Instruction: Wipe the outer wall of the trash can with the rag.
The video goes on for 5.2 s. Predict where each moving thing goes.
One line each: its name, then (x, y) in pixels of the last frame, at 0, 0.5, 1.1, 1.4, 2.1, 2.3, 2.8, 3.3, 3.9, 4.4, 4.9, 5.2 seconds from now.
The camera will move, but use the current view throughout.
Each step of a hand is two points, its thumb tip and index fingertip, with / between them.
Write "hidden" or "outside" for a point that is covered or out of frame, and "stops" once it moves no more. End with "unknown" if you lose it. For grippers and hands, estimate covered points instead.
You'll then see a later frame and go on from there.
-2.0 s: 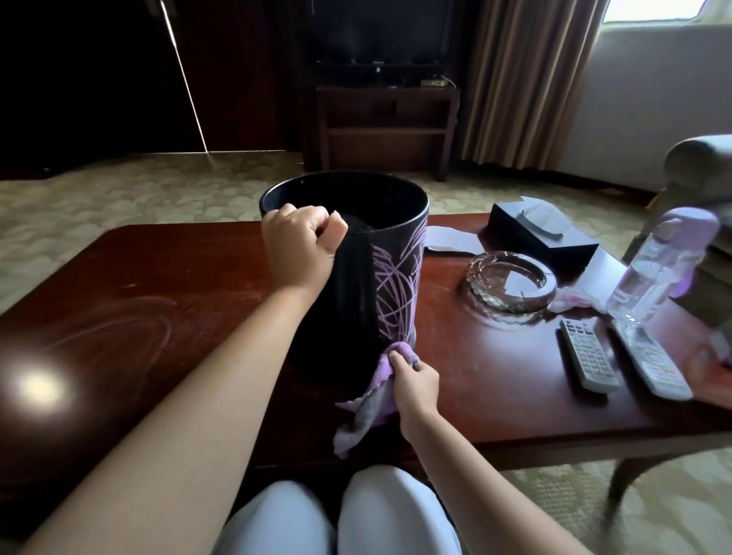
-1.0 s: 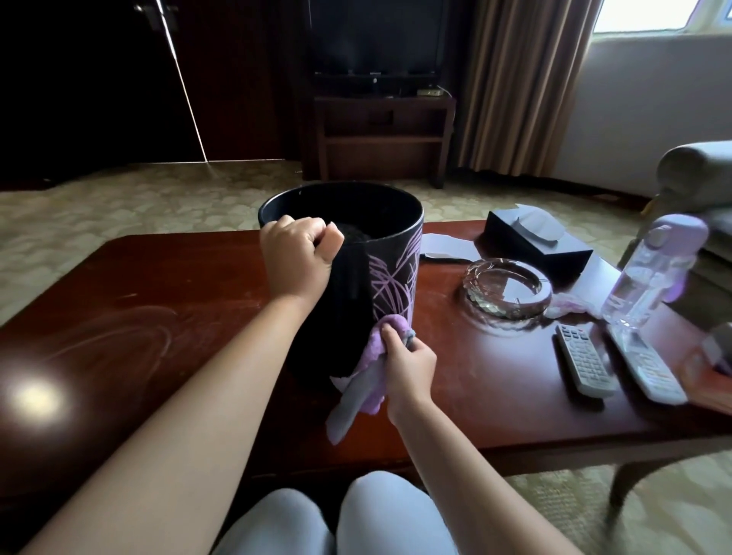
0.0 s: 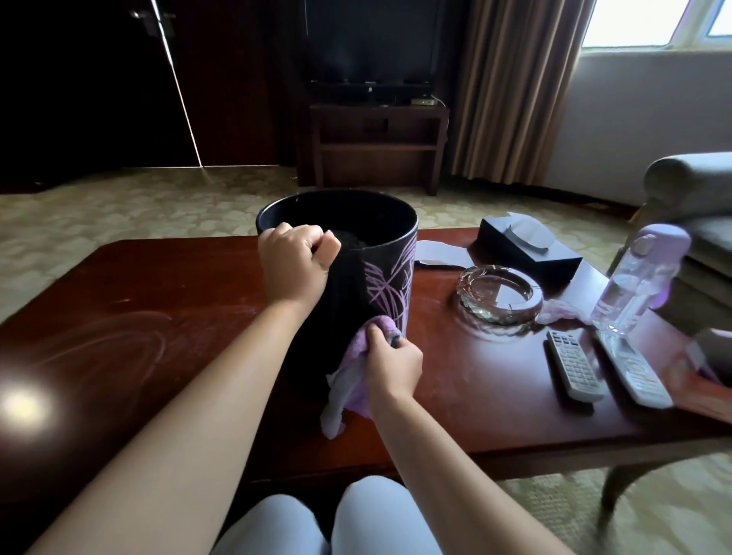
purple and gray rag: (355, 373) (344, 339) (340, 327) (342, 315) (354, 359) (358, 345) (354, 399) (366, 415) (407, 416) (411, 418) stops
left hand: (329, 227)/(313, 258) (329, 229)/(313, 260) (327, 230)/(313, 260) (326, 231)/(311, 259) (326, 232)/(312, 260) (325, 232)/(312, 262) (324, 231)/(308, 260) (325, 234)/(310, 260) (325, 236)/(307, 260) (303, 233)/(287, 259) (334, 232)/(312, 264) (330, 229)/(313, 267)
right hand: (373, 323)/(371, 350) (369, 290)/(366, 318) (368, 276)/(365, 305) (366, 264)/(365, 295) (377, 304)/(376, 332) (374, 292)/(377, 322) (370, 354)/(366, 367) (373, 371)/(370, 383) (405, 372)/(405, 380) (425, 366)/(414, 374) (426, 368)/(417, 368) (410, 378)/(405, 373)

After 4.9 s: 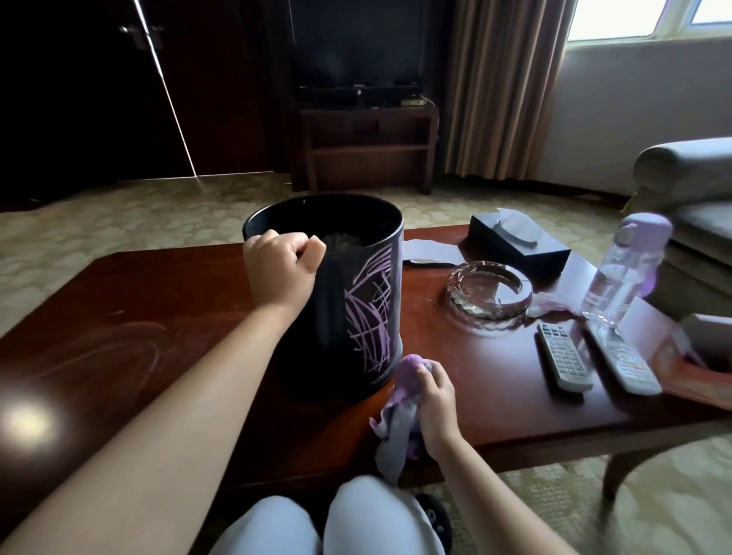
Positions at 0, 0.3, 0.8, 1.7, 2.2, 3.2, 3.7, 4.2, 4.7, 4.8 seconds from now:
purple and gray rag: (400, 414) (399, 419) (389, 406) (384, 414) (379, 414) (371, 411) (370, 409) (363, 400) stops
right hand: (416, 365)/(407, 366) (401, 376)/(395, 371) (389, 378)/(393, 362) (383, 392)/(379, 368) (376, 388)/(377, 369) (367, 372)/(374, 362) (368, 362)/(374, 354) (363, 360)/(369, 348) (375, 346)/(384, 334) (369, 353)/(374, 338)

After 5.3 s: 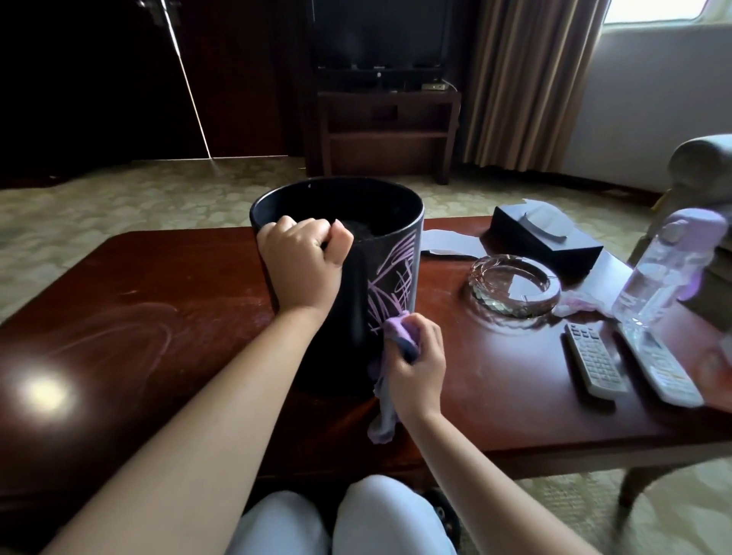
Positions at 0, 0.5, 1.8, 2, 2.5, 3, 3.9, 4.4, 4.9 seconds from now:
purple and gray rag: (385, 375) (383, 380) (395, 359) (385, 357) (374, 356) (377, 332) (372, 327) (372, 342) (390, 352)
right hand: (389, 336)/(396, 322) (391, 333)/(405, 320) (411, 297)/(413, 301) (391, 304)/(398, 301) (381, 316)/(392, 303) (372, 317)/(381, 297) (371, 301)/(379, 285) (369, 324)/(376, 310) (399, 310)/(404, 297)

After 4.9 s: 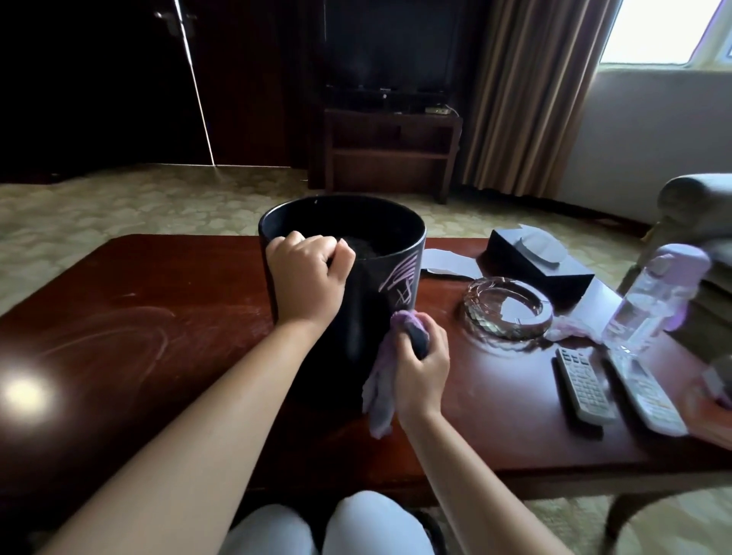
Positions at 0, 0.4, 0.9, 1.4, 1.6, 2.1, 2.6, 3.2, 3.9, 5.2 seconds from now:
purple and gray rag: (387, 368) (398, 331) (399, 352) (398, 340) (397, 339) (407, 327) (411, 336) (404, 331) (404, 317) (369, 308)
left hand: (337, 237)/(323, 271) (336, 238)/(324, 272) (337, 239)/(323, 273) (336, 241)/(324, 272) (338, 241)/(326, 271) (337, 240)/(323, 271) (337, 241)/(323, 272) (338, 241)/(324, 272) (338, 240)/(324, 273) (303, 228)/(319, 249)
right hand: (397, 328)/(403, 315) (395, 315)/(402, 304) (414, 289)/(418, 285) (403, 292)/(407, 287) (406, 284)/(409, 280) (416, 267)/(414, 264) (411, 277)/(413, 274) (406, 276)/(407, 274) (403, 262)/(405, 264) (362, 294)/(368, 271)

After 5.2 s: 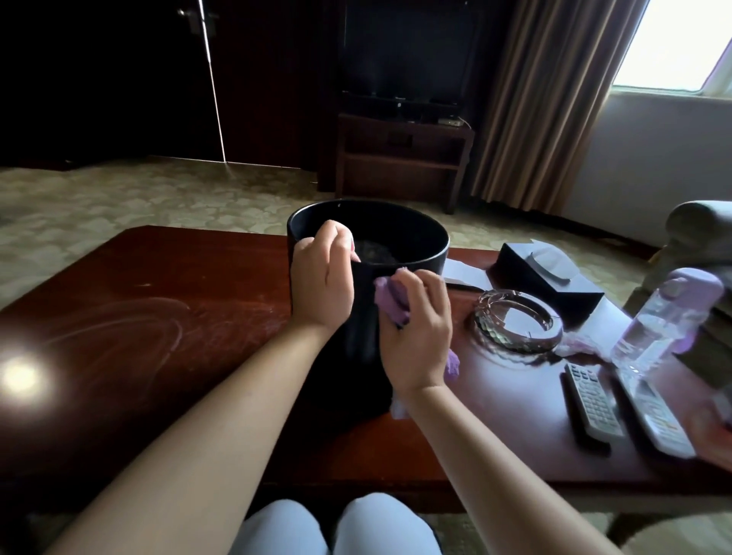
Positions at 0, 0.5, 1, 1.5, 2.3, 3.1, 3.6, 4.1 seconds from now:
purple and gray rag: (395, 311) (390, 289) (454, 429) (409, 449) (397, 438) (436, 436) (429, 438) (427, 427)
left hand: (340, 230)/(352, 251) (315, 226)/(317, 220) (397, 270)/(370, 269) (404, 285)/(364, 271) (404, 289)/(365, 274) (375, 233)/(343, 274) (372, 240)/(356, 269) (349, 243)/(331, 261)
right hand: (388, 298)/(396, 276) (385, 263)/(391, 260) (472, 372)/(477, 368) (410, 401)/(408, 400) (407, 388)/(407, 395) (439, 395)/(438, 391) (430, 393)/(433, 389) (430, 379)/(430, 374)

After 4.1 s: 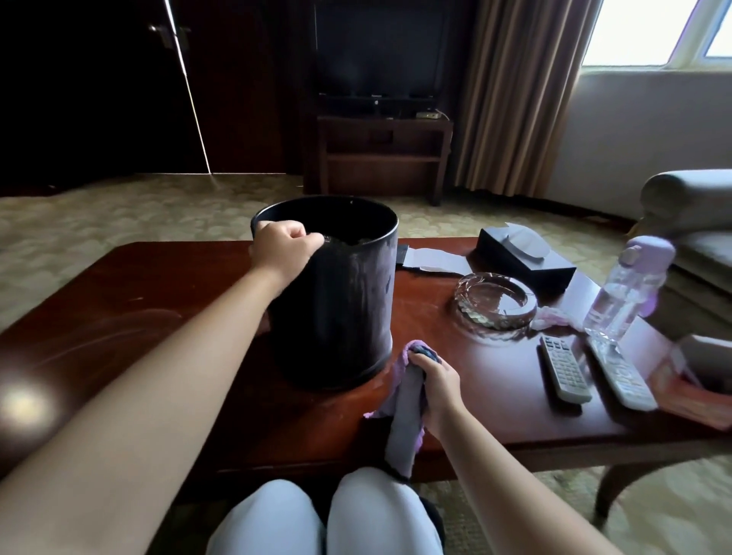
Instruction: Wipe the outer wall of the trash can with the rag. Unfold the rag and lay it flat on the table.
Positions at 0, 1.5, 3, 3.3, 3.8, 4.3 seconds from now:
purple and gray rag: (406, 404) (387, 385) (387, 400) (383, 405) stops
left hand: (316, 240)/(302, 258) (336, 362)/(336, 367) (316, 381)/(325, 377) (308, 405)/(317, 398) (339, 395)/(333, 396) (332, 415)/(335, 405)
right hand: (407, 360)/(406, 355) (432, 378)/(435, 383) (449, 370)/(437, 363) (443, 375)/(438, 381) (437, 378)/(426, 355) (443, 381)/(442, 371)

